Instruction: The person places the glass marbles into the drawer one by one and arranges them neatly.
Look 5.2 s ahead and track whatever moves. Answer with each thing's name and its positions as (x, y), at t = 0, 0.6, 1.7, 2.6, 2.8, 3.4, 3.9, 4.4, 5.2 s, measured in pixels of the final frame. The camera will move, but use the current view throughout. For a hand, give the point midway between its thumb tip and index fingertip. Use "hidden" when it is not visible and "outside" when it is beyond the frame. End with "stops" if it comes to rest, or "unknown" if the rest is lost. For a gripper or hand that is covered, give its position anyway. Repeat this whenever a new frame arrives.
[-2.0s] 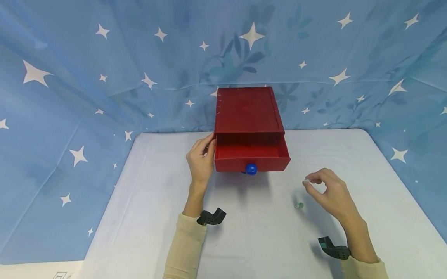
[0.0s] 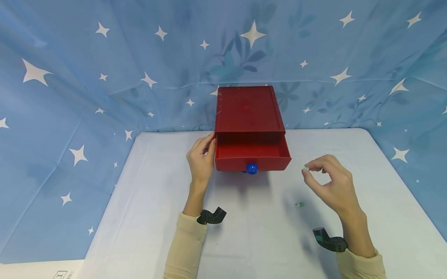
pale glass marble: (306, 169) (297, 159) (279, 147) (268, 142) hidden hidden hidden hidden hidden
right hand: (311, 171) (302, 161) (283, 151) (272, 147) (271, 146) (273, 144) (281, 143) (287, 145) (299, 153)

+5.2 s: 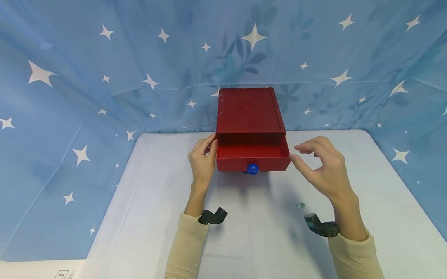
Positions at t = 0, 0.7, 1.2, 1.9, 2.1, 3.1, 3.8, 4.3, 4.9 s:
right hand: (299, 153) (303, 160) (304, 167) (307, 177) (308, 180) (313, 194) (313, 201) (310, 204) (307, 206)

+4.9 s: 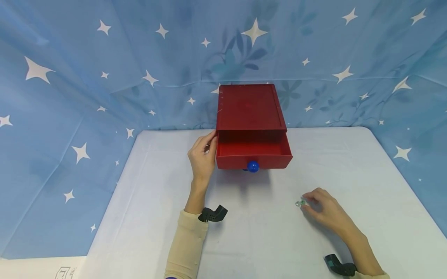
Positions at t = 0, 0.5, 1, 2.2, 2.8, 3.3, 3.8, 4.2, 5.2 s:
green glass marble: (302, 202) (303, 202) (304, 203) (309, 200) (311, 197) (311, 194) (311, 192) (312, 190) (310, 187)
right hand: (308, 204) (307, 205) (307, 205) (314, 203) (315, 200) (315, 197) (315, 195) (315, 194) (314, 191)

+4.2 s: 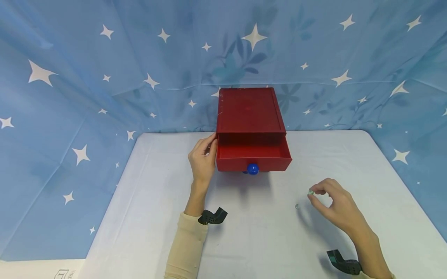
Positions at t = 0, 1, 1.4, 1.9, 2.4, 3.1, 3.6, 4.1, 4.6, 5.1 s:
green glass marble: (311, 192) (309, 189) (309, 187) (308, 184) (306, 180) (300, 171) (294, 165) (290, 159) (283, 153) (278, 148)
right hand: (314, 196) (314, 193) (313, 191) (312, 187) (310, 183) (304, 174) (299, 168) (295, 163) (288, 157) (282, 153)

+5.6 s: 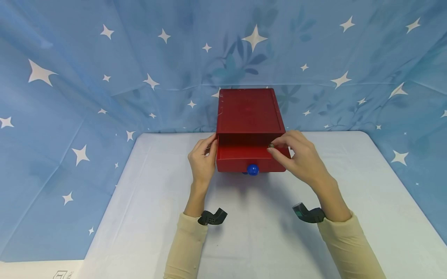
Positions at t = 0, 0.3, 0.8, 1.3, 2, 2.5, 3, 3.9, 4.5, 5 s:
green glass marble: (271, 146) (266, 144) (258, 155) hidden hidden hidden hidden hidden hidden hidden
right hand: (276, 149) (271, 147) (268, 147) (273, 144) (285, 144) (293, 148) (302, 151) (310, 164) (310, 175) (309, 183)

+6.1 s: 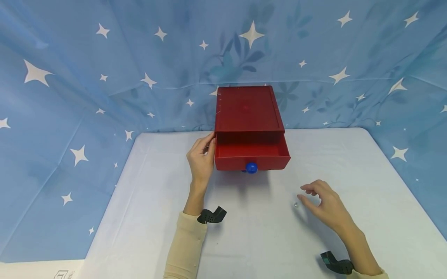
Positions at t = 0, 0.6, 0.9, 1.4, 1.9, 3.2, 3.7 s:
clear glass marble: (296, 205) (296, 205) (296, 205) (296, 205) (297, 204) (300, 199) (301, 195)
right hand: (305, 195) (302, 203) (301, 205) (301, 207) (301, 207) (304, 202) (305, 200)

